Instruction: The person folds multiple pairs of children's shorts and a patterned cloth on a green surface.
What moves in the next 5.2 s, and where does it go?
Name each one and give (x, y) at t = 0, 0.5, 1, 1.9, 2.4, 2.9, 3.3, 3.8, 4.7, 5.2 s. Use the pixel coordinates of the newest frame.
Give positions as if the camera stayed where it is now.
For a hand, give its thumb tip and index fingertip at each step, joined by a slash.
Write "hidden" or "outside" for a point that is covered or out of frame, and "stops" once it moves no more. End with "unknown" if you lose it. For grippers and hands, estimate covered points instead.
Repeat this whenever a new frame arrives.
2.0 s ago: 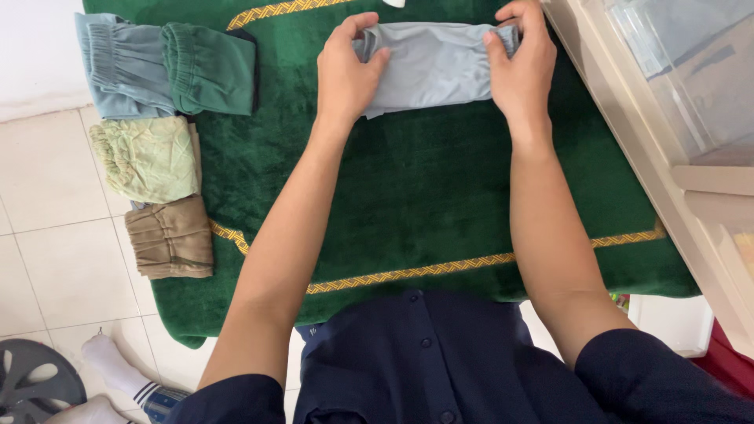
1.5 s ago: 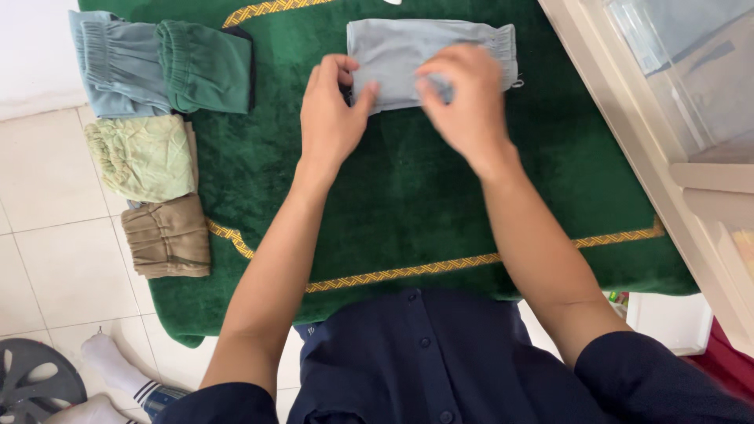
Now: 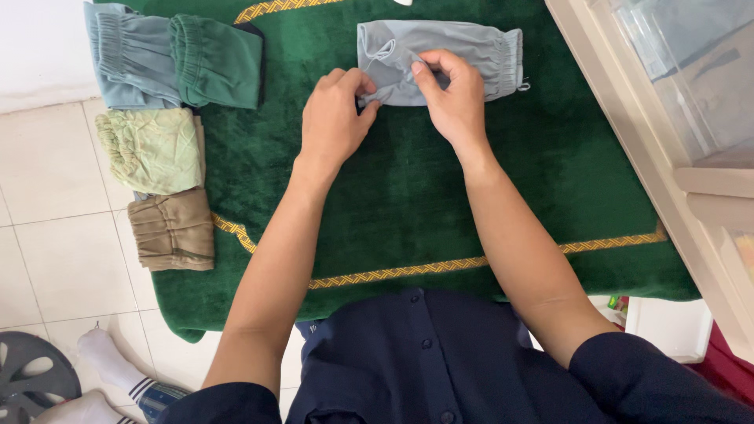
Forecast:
light grey-blue children's shorts: (439, 61) (436, 61) (440, 61) (438, 58) (437, 55) (440, 60) (436, 66) (447, 75) (448, 69) (438, 64)
left hand: (379, 104)/(367, 89) (379, 99)/(366, 99) (376, 107)/(363, 95) (377, 100)/(357, 88) (389, 89)/(398, 52) (382, 42)/(393, 18) (389, 42)/(396, 32) (441, 76)/(441, 30) (443, 87)/(447, 45) (441, 40)/(441, 16)
right hand: (415, 66)/(418, 59) (414, 66)/(419, 59) (414, 67)/(418, 60) (390, 106)/(392, 99) (414, 84)/(402, 70) (472, 36)/(469, 9) (475, 42)/(471, 33) (473, 56)/(476, 52) (494, 51)/(513, 31) (465, 30)/(478, 0)

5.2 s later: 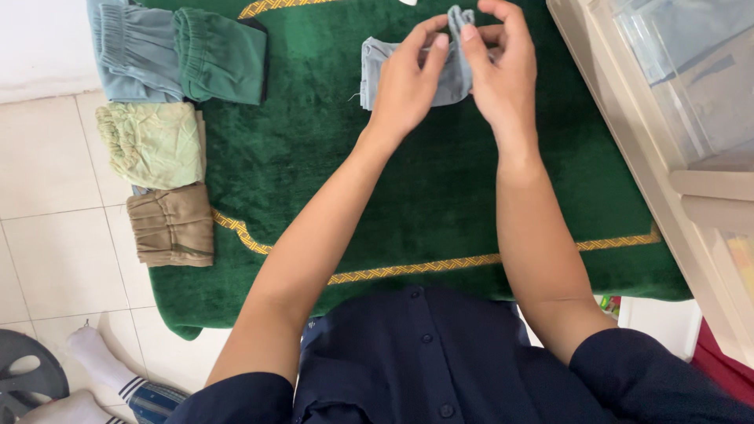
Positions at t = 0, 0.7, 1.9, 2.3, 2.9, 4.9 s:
light grey-blue children's shorts: (441, 68) (391, 75) (393, 77) (391, 75) (391, 73) (399, 65)
left hand: (443, 45)/(443, 21) (374, 54)/(360, 41) (370, 49)/(359, 37) (367, 53)/(362, 39) (363, 59)/(361, 42) unknown
right hand: (468, 35)/(480, 7) (396, 79)/(390, 45) (402, 87)/(410, 46) (402, 87)/(410, 46) (402, 89)/(408, 47) outside

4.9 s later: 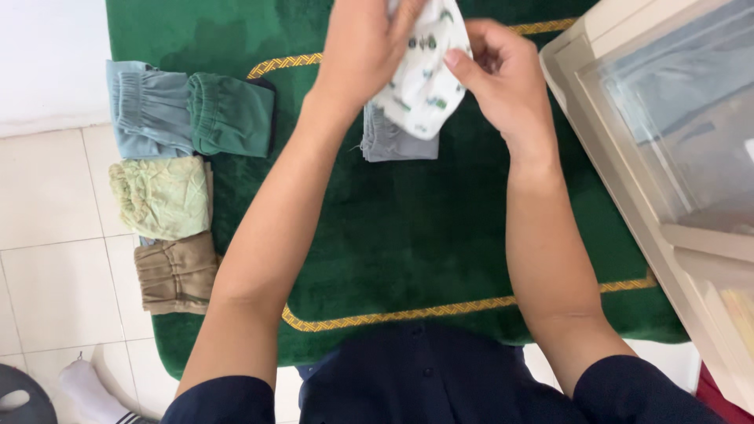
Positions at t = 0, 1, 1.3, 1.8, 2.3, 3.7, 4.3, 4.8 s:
white patterned cloth with strings: (422, 73) (438, 176) (443, 153) (454, 167) (455, 177) (444, 193) (433, 200) (440, 203)
right hand: (454, 53)/(453, 33) (495, 167)/(475, 125) (475, 157)/(469, 155) (469, 222)/(468, 196) (471, 209)/(480, 197) (470, 208)/(454, 189) (473, 223)/(441, 214) (470, 247)/(457, 233)

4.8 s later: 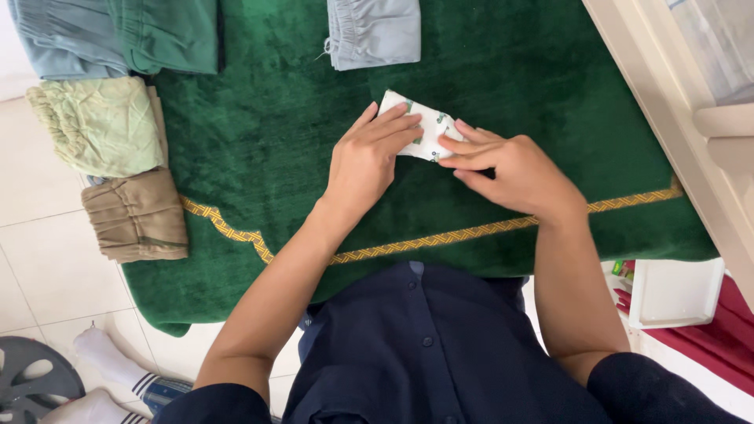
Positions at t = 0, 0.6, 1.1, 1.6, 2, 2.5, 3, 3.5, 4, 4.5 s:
white patterned cloth with strings: (422, 127) (425, 121) (432, 123) (427, 131) (418, 116) (407, 117) (411, 113) (427, 119) (403, 99) (404, 126)
left hand: (396, 145)/(419, 129) (417, 142)/(428, 114) (426, 126)/(424, 105) (407, 113)/(421, 102) (421, 125)/(411, 78) (385, 130)/(402, 118) (402, 124)/(393, 95) (422, 136)/(409, 110) (384, 99)/(354, 80) (384, 113)/(378, 101)
right hand: (459, 175)/(443, 160) (458, 132)/(453, 106) (439, 109)/(438, 88) (447, 123)/(430, 118) (424, 129)/(425, 86) (433, 128)/(417, 115) (421, 121)/(426, 83) (447, 109)/(457, 60) (432, 121)/(438, 110) (442, 104)/(458, 78)

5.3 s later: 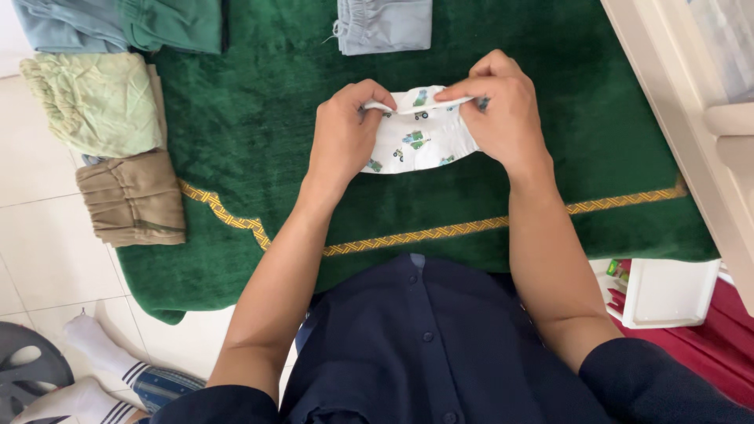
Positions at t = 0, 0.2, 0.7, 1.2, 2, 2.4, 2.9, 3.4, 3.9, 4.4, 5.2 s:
white patterned cloth with strings: (419, 132) (422, 134) (431, 140) (432, 143) (417, 109) (434, 112) (437, 103) (434, 99) (420, 104) (433, 116) (424, 130)
left hand: (375, 110)/(388, 100) (379, 120)/(394, 112) (422, 117)/(400, 115) (417, 131)/(413, 108) (409, 81)/(423, 73) (427, 103)/(421, 62) (410, 91)/(430, 91) (417, 97)/(423, 88) (418, 95)/(416, 83) (417, 106)/(402, 74) (429, 98)/(421, 78)
right hand: (467, 103)/(441, 86) (471, 102)/(443, 97) (450, 114)/(464, 94) (445, 122)/(456, 97) (426, 119)/(417, 75) (449, 97)/(457, 64) (462, 92)/(477, 58) (438, 107)/(452, 67) (420, 132)/(431, 74) (439, 121)/(442, 79) (445, 111)/(442, 103)

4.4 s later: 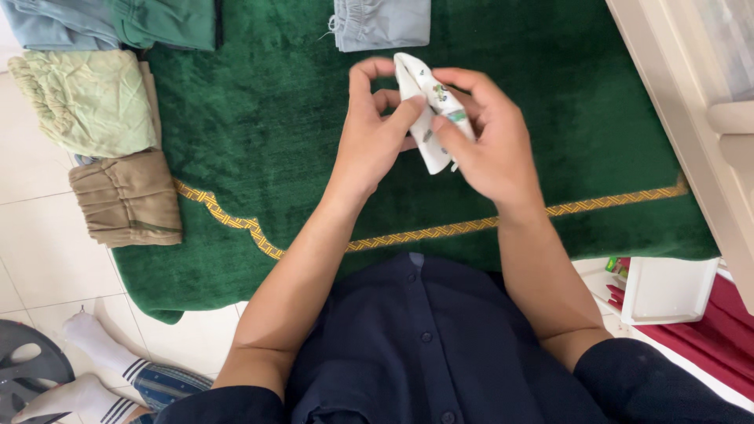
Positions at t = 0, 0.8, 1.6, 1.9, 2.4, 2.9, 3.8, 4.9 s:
white patterned cloth with strings: (431, 113) (422, 128) (431, 123) (432, 113) (413, 75) (429, 103) (449, 99) (446, 132)
left hand: (415, 103)/(400, 69) (428, 94)/(419, 74) (428, 101)/(419, 66) (427, 95)/(408, 58) (389, 90)/(382, 48) (422, 96)/(408, 70) (425, 105)/(411, 106) (450, 104)/(428, 106)
right hand: (438, 118)/(441, 75) (444, 109)/(441, 100) (450, 104)/(460, 68) (432, 105)/(451, 89) (412, 129)/(414, 86) (414, 118)/(435, 69) (466, 82)/(474, 50) (462, 75)/(465, 96)

